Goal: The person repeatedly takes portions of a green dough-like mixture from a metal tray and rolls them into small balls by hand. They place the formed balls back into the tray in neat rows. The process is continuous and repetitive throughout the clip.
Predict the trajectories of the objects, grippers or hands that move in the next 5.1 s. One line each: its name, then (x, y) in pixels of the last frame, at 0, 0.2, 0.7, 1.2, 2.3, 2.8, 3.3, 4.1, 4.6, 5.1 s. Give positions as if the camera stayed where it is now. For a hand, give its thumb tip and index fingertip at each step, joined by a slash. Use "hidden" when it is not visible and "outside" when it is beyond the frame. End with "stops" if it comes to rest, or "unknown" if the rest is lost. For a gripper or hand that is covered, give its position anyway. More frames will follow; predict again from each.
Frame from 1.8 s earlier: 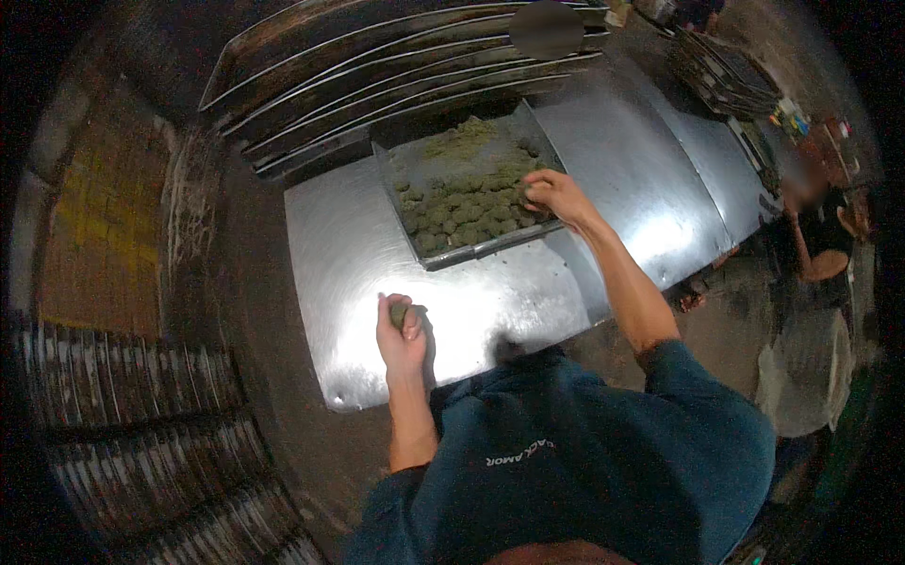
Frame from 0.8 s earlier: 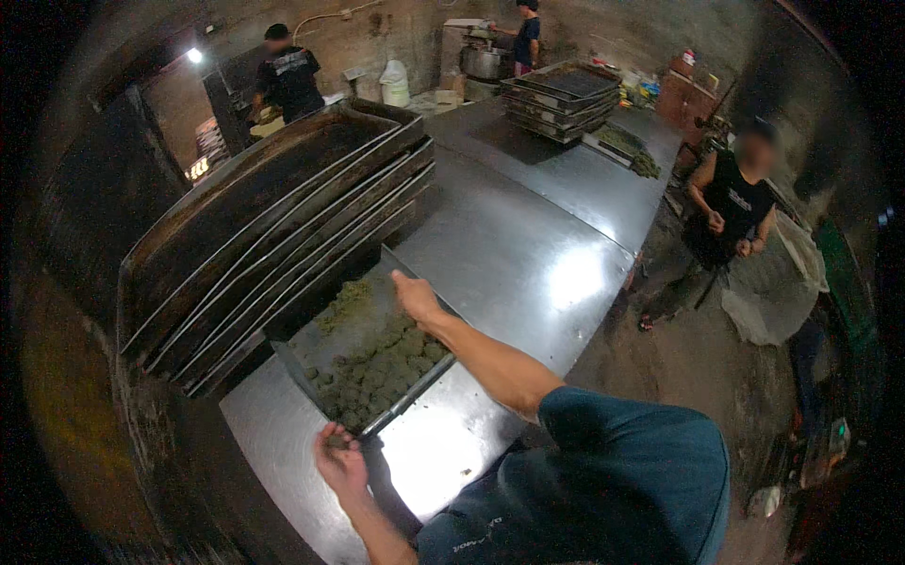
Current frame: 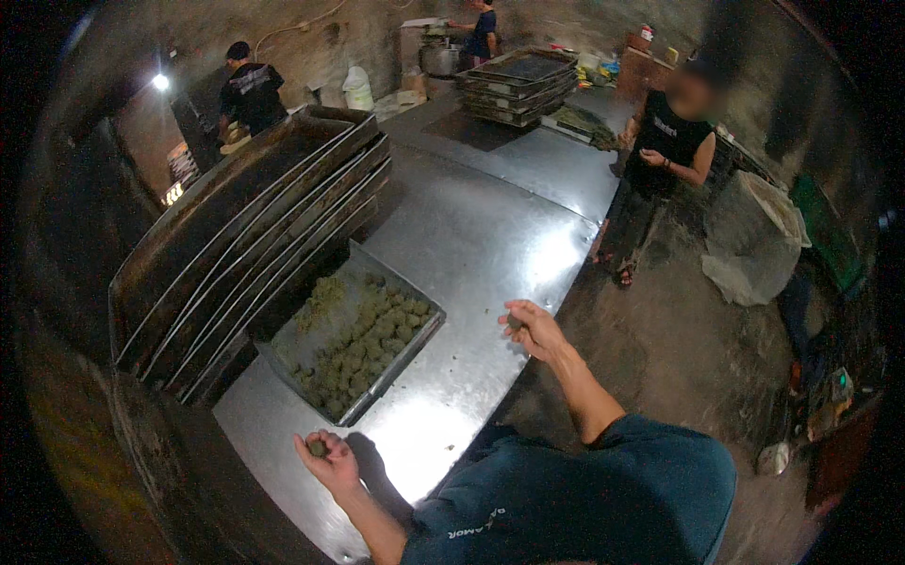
green dough ball: (317, 448) (346, 438) hidden hidden hidden hidden hidden hidden hidden hidden
green dough ball: (515, 322) (491, 328) hidden hidden hidden hidden hidden hidden hidden hidden
green dough ball: hidden hidden hidden hidden hidden (317, 345) (335, 320) (314, 355) (319, 399) (332, 400)
green dough ball: hidden hidden hidden hidden hidden hidden hidden (361, 296) (416, 301) (428, 311)
left hand: (300, 434)/(315, 438) (317, 419)/(331, 435) (335, 413)/(332, 406) (379, 514)/(383, 506) (314, 304)/(328, 303) (297, 331)/(317, 338) (315, 308)/(328, 315) (291, 344)/(307, 344) (299, 385)/(312, 380) (314, 393)/(328, 388)
right hand: (520, 295)/(519, 314) (482, 303)/(481, 321) (334, 295)/(336, 289) (355, 299)/(354, 297) (339, 317)/(332, 313) (315, 300)/(324, 303) (331, 309)/(330, 307) (353, 273)/(353, 287) (410, 284)/(408, 294) (425, 292)/(421, 297)

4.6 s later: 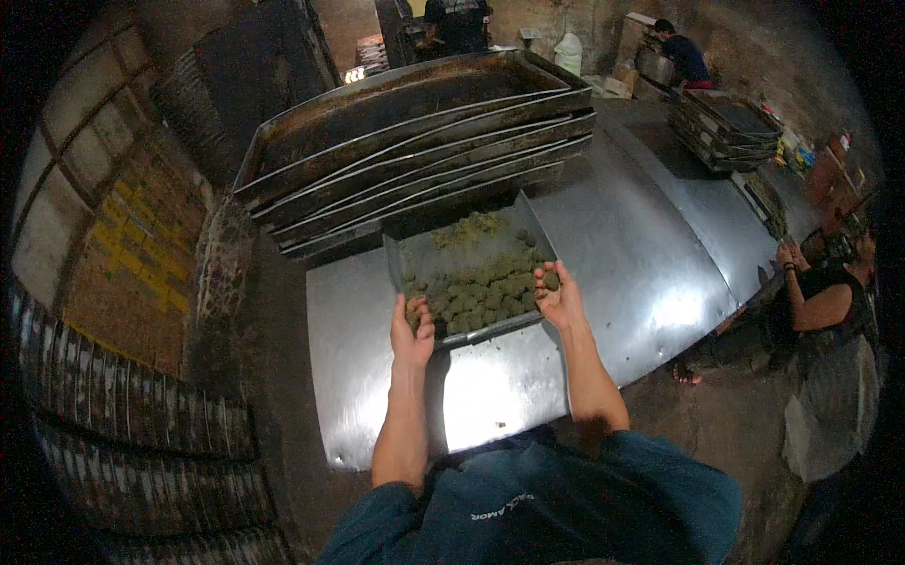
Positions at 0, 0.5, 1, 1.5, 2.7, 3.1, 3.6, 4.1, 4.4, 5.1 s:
green dough ball: (414, 318) (426, 325) (438, 317) hidden hidden hidden hidden hidden hidden hidden
green dough ball: hidden hidden hidden hidden hidden (470, 279) (462, 296) (458, 300) (477, 304) (448, 295)
left hand: (404, 297)/(417, 298) (414, 311)/(428, 313) (422, 301)/(440, 302) (444, 303)/(432, 301) (451, 251)/(471, 260) (457, 258)/(475, 269) (457, 271)/(462, 290) (448, 274)/(460, 291) (463, 286)/(482, 289) (439, 276)/(449, 274)
right hand: (555, 262)/(548, 269) (566, 276)/(559, 278) (540, 262)/(533, 266) (458, 244)/(458, 235) (469, 282)/(466, 264) (487, 270)/(491, 268) (502, 257)/(500, 276) (532, 264)/(525, 285) (502, 295)/(507, 277) (487, 267)/(487, 262)

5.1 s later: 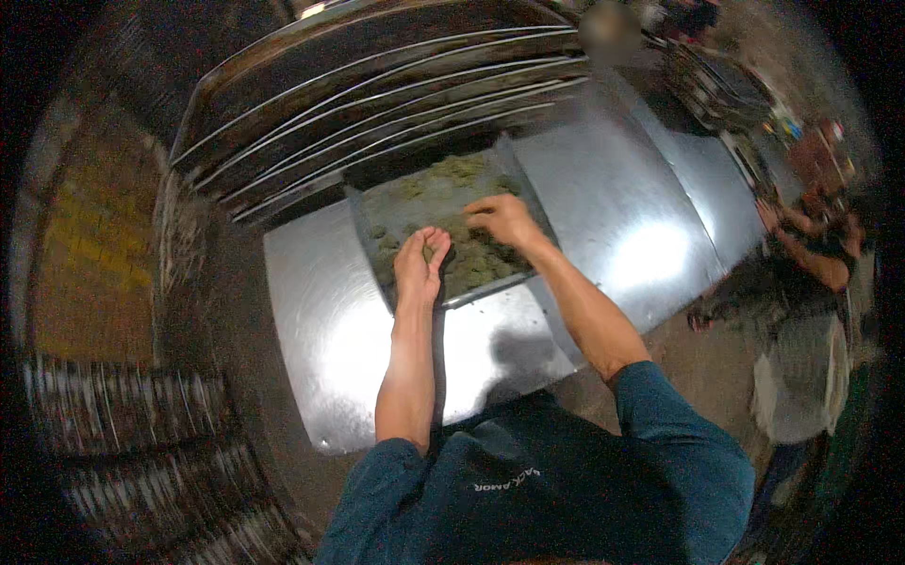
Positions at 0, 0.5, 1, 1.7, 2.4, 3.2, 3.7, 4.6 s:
green dough ball: (428, 251) (357, 336) (390, 254) (389, 273) (384, 290) (417, 274) (422, 282) hidden
green dough ball: hidden (418, 200) (482, 178) (446, 176) (470, 196) (488, 226) (534, 246) hidden
left hand: (417, 231)/(428, 228) (335, 314)/(353, 331) (373, 240)/(388, 239) (367, 256)/(385, 256) (360, 264)/(375, 284) (406, 246)/(414, 264) (408, 248)/(416, 273) (417, 274)/(413, 261)
right hand: (472, 220)/(471, 213) (426, 201)/(430, 202) (480, 156)/(473, 165) (449, 185)/(448, 181) (469, 180)/(465, 189) (489, 210)/(486, 227) (538, 226)/(526, 253) (480, 212)/(480, 200)

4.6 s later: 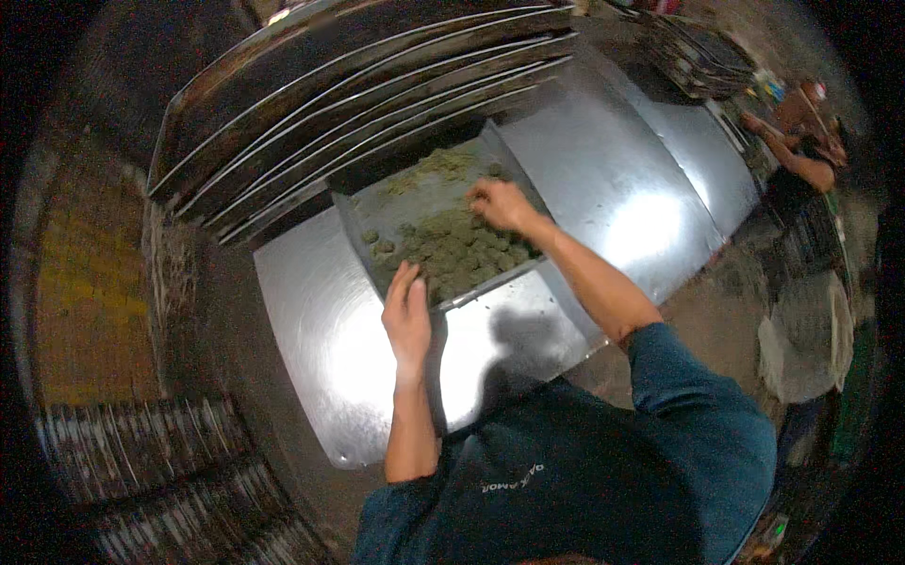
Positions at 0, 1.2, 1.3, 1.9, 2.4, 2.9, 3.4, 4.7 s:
green dough ball: hidden (399, 227) (403, 227) (414, 243) (416, 235) (415, 219) (411, 207) (392, 269)
left hand: (416, 281)/(410, 267) (382, 192)/(408, 200) (391, 191)/(415, 197) (404, 207)/(413, 233) (411, 208)/(418, 219) (418, 196)/(425, 207) (411, 183)/(416, 194) (366, 251)/(389, 248)
right hand: (474, 206)/(472, 193) (413, 206)/(412, 198) (418, 219)/(419, 208) (446, 197)/(459, 212) (432, 193)/(442, 200) (434, 185)/(448, 186) (437, 178)/(443, 178) (484, 195)/(479, 216)

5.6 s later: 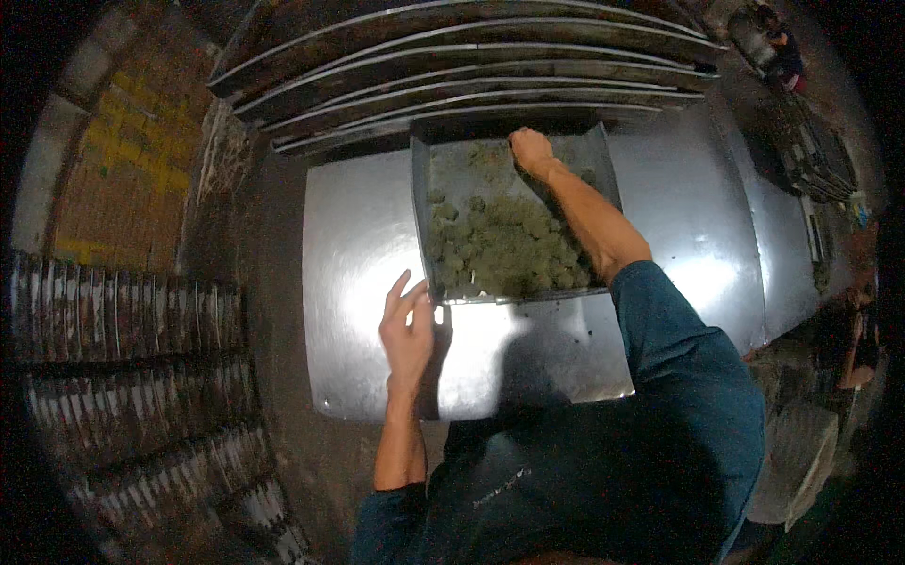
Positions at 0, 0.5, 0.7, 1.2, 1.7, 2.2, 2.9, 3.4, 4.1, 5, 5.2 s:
green dough ball: hidden hidden hidden (489, 187) (501, 183) (448, 199) (455, 212) (461, 210) (453, 242) hidden hidden
green dough ball: hidden hidden hidden hidden (542, 163) (505, 147) (546, 171) (563, 180) (599, 232) hidden hidden
left hand: (425, 297)/(424, 282) (398, 358)/(403, 349) (396, 368)/(401, 362) (468, 150)/(493, 165) (488, 153)/(505, 175) (435, 175)/(454, 184) (433, 188)/(457, 189) (443, 183)/(465, 195) (440, 216)/(462, 225) (460, 226)/(466, 222) (413, 259)/(412, 243)
right hand: (515, 145)/(515, 137) (514, 186)/(505, 180) (497, 184)/(490, 179) (501, 181)/(493, 168) (549, 152)/(540, 156) (509, 150)/(507, 141) (540, 146)/(537, 153) (570, 155)/(565, 162) (608, 210)/(594, 217) (510, 181)/(513, 170) (528, 136)/(545, 131)

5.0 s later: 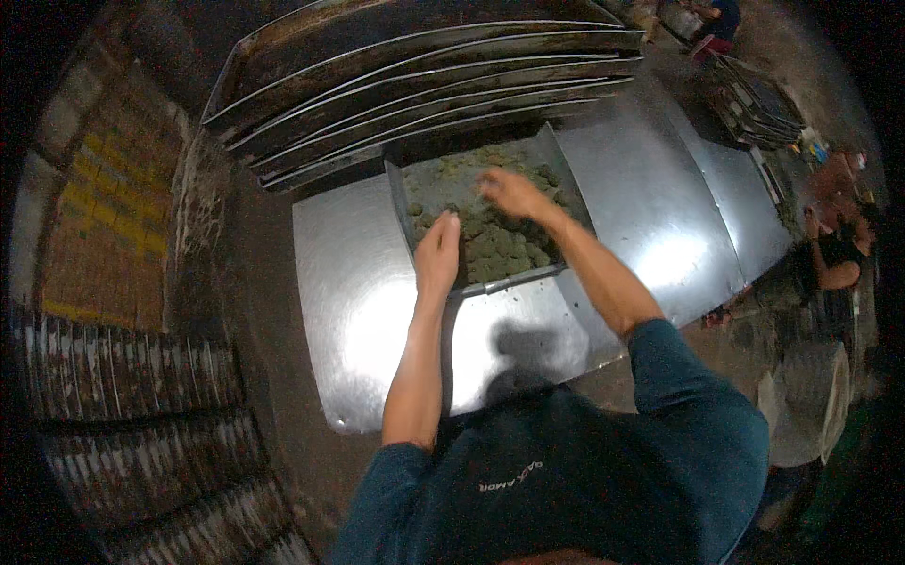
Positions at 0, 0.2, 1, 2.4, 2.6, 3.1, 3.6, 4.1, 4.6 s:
green dough portion: hidden hidden hidden hidden hidden hidden hidden (487, 180) (460, 171)
left hand: (450, 222)/(454, 221) (412, 256)/(408, 244) (438, 170)/(431, 166) (481, 201)/(474, 202) (478, 210)/(471, 212) (457, 190)/(450, 183) (446, 199)/(439, 192) (476, 146)/(490, 161) (448, 152)/(462, 164)
right hand: (487, 184)/(488, 176) (497, 147)/(511, 141) (531, 180)/(522, 166) (529, 196)/(514, 203) (522, 196)/(506, 198) (484, 198)/(474, 184) (499, 178)/(496, 177) (494, 183)/(495, 175) (502, 142)/(497, 149)

